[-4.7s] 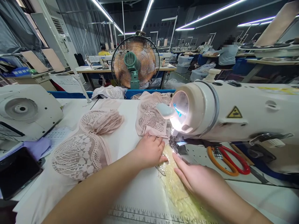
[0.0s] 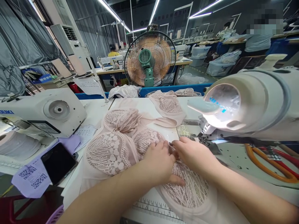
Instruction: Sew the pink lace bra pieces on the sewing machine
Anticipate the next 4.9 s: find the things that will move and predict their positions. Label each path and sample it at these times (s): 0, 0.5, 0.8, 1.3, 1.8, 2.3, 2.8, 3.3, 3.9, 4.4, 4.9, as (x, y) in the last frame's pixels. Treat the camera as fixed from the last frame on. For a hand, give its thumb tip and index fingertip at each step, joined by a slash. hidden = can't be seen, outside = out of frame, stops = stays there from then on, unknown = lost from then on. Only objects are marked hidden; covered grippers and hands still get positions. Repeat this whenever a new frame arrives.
pink lace bra piece: (174, 172) (174, 172) (174, 171) (167, 163) (167, 166) (168, 166) (168, 164) (168, 165) (172, 168) stops
small flat gray metal tool: (171, 144) (178, 148) (179, 149) (194, 155) (172, 145) (174, 148) (187, 151) (182, 152) (192, 155) (190, 159) (197, 158)
right hand: (180, 149)/(179, 152) (188, 152)/(188, 157) (190, 154)/(190, 159) (199, 158)/(206, 167) (182, 150)/(179, 151) (185, 152)/(181, 154) (194, 154)/(192, 158) (193, 156)/(190, 160) (201, 162)/(200, 164) (198, 163)/(198, 167) (211, 166)/(208, 169)

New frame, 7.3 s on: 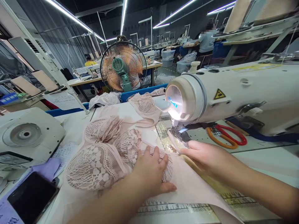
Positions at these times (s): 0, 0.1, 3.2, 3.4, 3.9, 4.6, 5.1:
pink lace bra piece: hidden (154, 167) (161, 160) (157, 173) (156, 169) stops
small flat gray metal tool: (176, 150) (174, 149) hidden hidden (178, 153) (185, 154) (184, 166)

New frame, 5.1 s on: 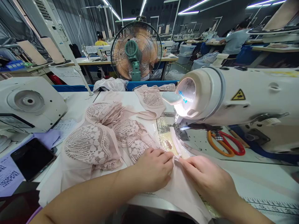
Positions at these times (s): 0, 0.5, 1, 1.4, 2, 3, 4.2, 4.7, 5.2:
small flat gray metal tool: (177, 159) (177, 159) (222, 150) (250, 159) (262, 166) stops
pink elastic strip: (175, 139) (175, 139) (175, 139) (175, 139) (170, 132) (173, 133) (170, 135) (172, 136) (171, 143)
left hand: (172, 175)/(172, 163) (172, 175)/(172, 163) (168, 174)/(167, 171) (159, 151)/(163, 149) (156, 146)/(157, 147) (167, 151)/(163, 152) (165, 155)/(162, 153) (164, 155)/(162, 155) (166, 156)/(162, 156)
right hand: (188, 165)/(179, 159) (190, 164)/(182, 162) (225, 155)/(224, 152) (254, 159)/(256, 163) (166, 149)/(171, 153) (170, 146)/(170, 152) (170, 152)/(170, 157) (169, 149)/(170, 154) (206, 150)/(216, 157)

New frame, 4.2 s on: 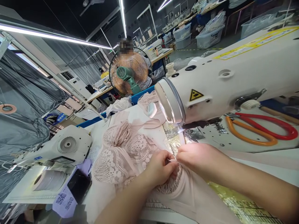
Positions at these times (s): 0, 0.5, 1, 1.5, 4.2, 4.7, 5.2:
pink elastic strip: (182, 139) (183, 140) (184, 149) (185, 139) (207, 148) (207, 150) (203, 148)
left hand: (177, 164)/(173, 163) (177, 165)/(174, 165) (179, 165)/(174, 165) (154, 143)/(157, 147) (169, 127)/(172, 124) (175, 132)/(176, 127) (174, 138)/(170, 128)
right hand: (185, 159)/(187, 164) (180, 156)/(183, 161) (195, 155)/(206, 161) (179, 162)/(175, 165) (254, 166)/(249, 160) unknown

